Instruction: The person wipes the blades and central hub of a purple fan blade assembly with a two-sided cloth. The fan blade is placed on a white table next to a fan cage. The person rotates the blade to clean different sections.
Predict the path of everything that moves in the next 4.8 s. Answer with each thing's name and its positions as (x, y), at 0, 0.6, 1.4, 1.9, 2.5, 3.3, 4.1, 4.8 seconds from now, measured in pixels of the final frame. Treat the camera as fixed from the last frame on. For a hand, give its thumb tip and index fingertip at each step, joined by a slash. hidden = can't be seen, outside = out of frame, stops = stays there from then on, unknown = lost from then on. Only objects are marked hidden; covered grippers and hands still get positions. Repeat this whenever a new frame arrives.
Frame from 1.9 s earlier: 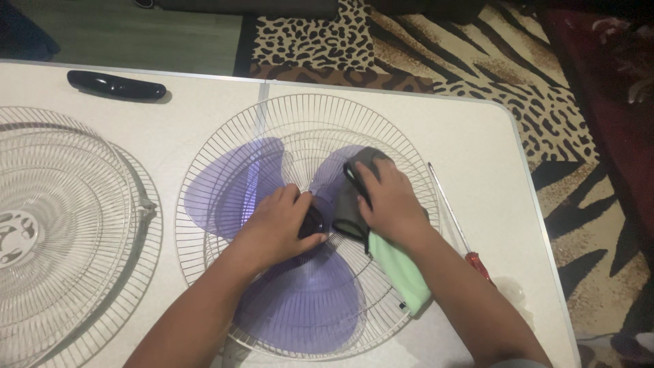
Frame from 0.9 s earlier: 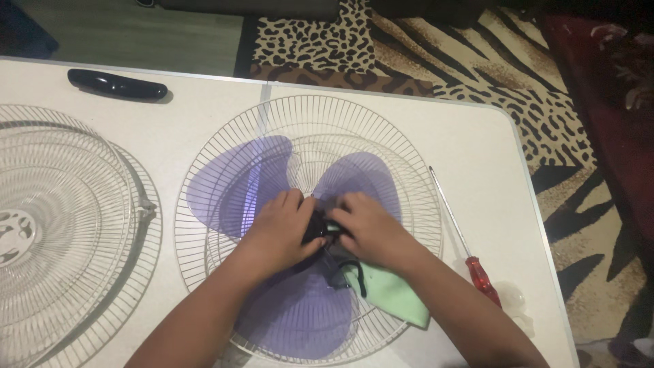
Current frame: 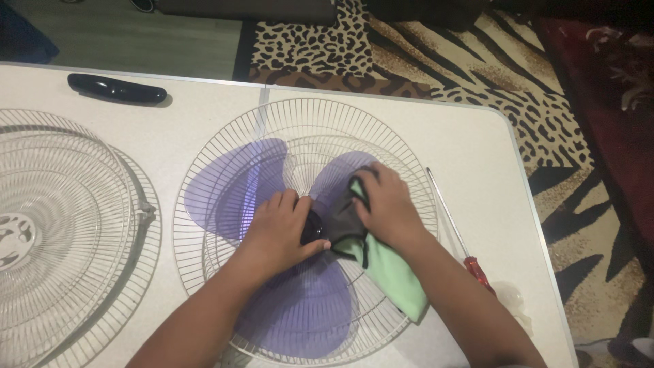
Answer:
purple fan blade assembly: (301, 227) (303, 225) (297, 224) (299, 225) (293, 190) (289, 162) (274, 165) (280, 165)
gray and green cloth: (378, 248) (377, 269) (368, 257) (373, 246) (378, 235) (375, 246) (380, 252) (370, 259)
left hand: (327, 249)/(307, 205) (324, 238)/(298, 208) (316, 243)/(313, 201) (313, 245)/(310, 209) (308, 212)/(310, 175) (317, 196)/(296, 169) (298, 188)/(283, 167) (300, 186)/(288, 162)
right hand: (355, 203)/(357, 174) (347, 237)/(338, 214) (353, 222)/(343, 198) (362, 200)/(362, 183) (374, 188)/(381, 184) (387, 208)/(389, 195) (391, 221)/(399, 196) (369, 219)/(374, 197)

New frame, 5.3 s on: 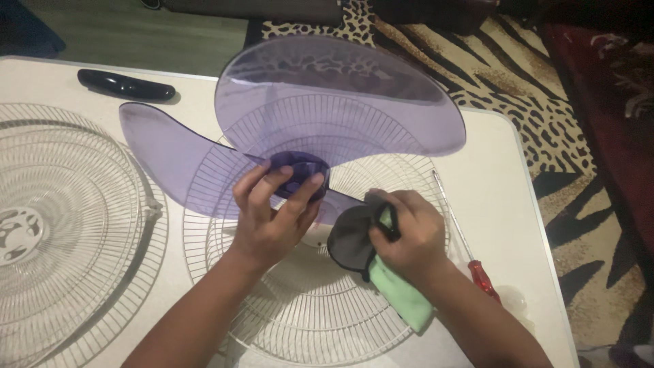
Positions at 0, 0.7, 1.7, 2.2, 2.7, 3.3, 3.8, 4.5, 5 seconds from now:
purple fan blade assembly: (298, 176) (310, 184) (288, 162) (288, 164) (290, 161) (289, 164) (290, 160) (281, 177) (275, 184)
gray and green cloth: (376, 258) (372, 260) (406, 256) (370, 242) (389, 257) (391, 259) (387, 249) (382, 255) (378, 263)
left hand: (317, 195)/(318, 180) (321, 205)/(340, 200) (307, 179)/(307, 160) (309, 183)/(307, 162) (308, 186)/(299, 154) (310, 184)/(304, 155) (316, 184)/(306, 145) (320, 194)/(312, 177) (317, 199)/(312, 189)
right hand: (376, 221)/(375, 192) (359, 226)/(358, 194) (435, 216)/(424, 185) (358, 202)/(363, 180) (377, 211)/(387, 197) (378, 221)/(383, 199) (398, 207)/(404, 196) (401, 222)/(398, 198) (399, 231)/(400, 210)

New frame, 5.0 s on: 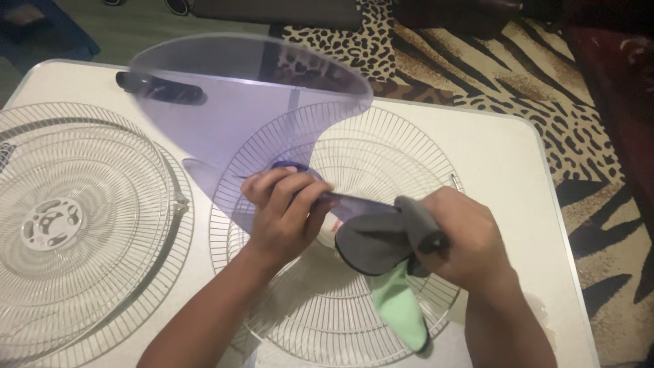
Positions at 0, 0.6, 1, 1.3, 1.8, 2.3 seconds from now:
purple fan blade assembly: (291, 182) (284, 190) (300, 196) (325, 192) (358, 205) (333, 208)
gray and green cloth: (390, 261) (398, 247) (406, 247) (430, 251) (425, 261) (402, 256)
left hand: (331, 198)/(327, 188) (299, 190)/(294, 190) (316, 199)/(309, 193) (335, 219)/(326, 178) (396, 254)/(389, 228) (394, 257)/(380, 240)
right hand: (411, 230)/(412, 209) (425, 214)/(436, 206) (436, 229)/(443, 213) (448, 221)/(473, 214) (427, 240)/(438, 228) (400, 232)/(417, 218)

